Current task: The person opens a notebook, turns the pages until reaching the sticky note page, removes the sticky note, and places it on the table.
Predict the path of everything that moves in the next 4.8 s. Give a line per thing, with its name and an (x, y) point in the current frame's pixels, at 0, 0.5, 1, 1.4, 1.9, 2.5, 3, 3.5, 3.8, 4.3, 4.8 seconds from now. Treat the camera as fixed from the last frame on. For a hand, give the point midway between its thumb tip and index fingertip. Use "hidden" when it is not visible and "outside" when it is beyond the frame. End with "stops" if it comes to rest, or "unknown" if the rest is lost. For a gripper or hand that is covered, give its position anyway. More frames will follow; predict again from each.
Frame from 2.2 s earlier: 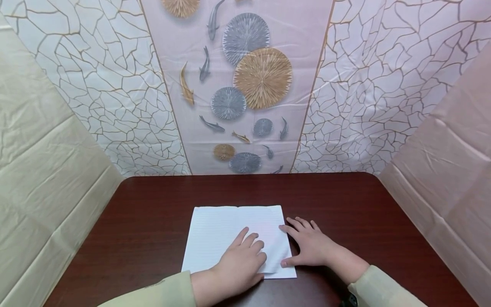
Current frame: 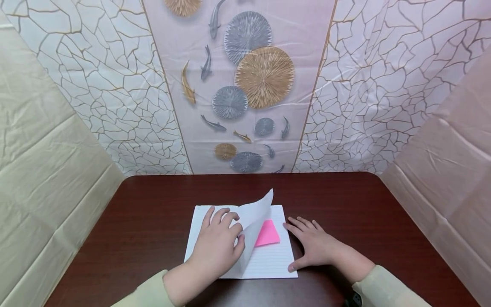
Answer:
left hand: (245, 233) (231, 232) (207, 241) (195, 251) (190, 266) (190, 270) (190, 267) (215, 253) (242, 248) (253, 248) (253, 249)

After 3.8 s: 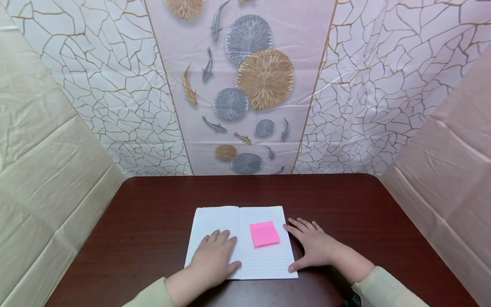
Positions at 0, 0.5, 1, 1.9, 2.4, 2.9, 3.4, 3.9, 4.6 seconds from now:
left hand: (242, 249) (253, 249) stops

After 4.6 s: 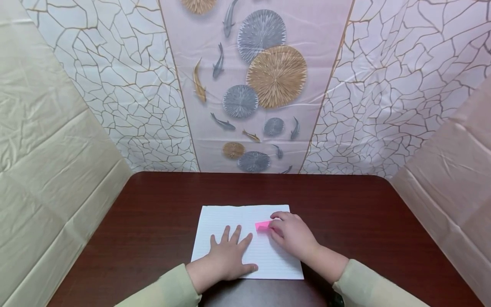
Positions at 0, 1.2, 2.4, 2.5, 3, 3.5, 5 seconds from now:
pink sticky note: (265, 226) (276, 217) (293, 212) (295, 211) (308, 213) (311, 219) hidden
right hand: (273, 229) (288, 215) (304, 209) (305, 209) (319, 211) (323, 221) unknown

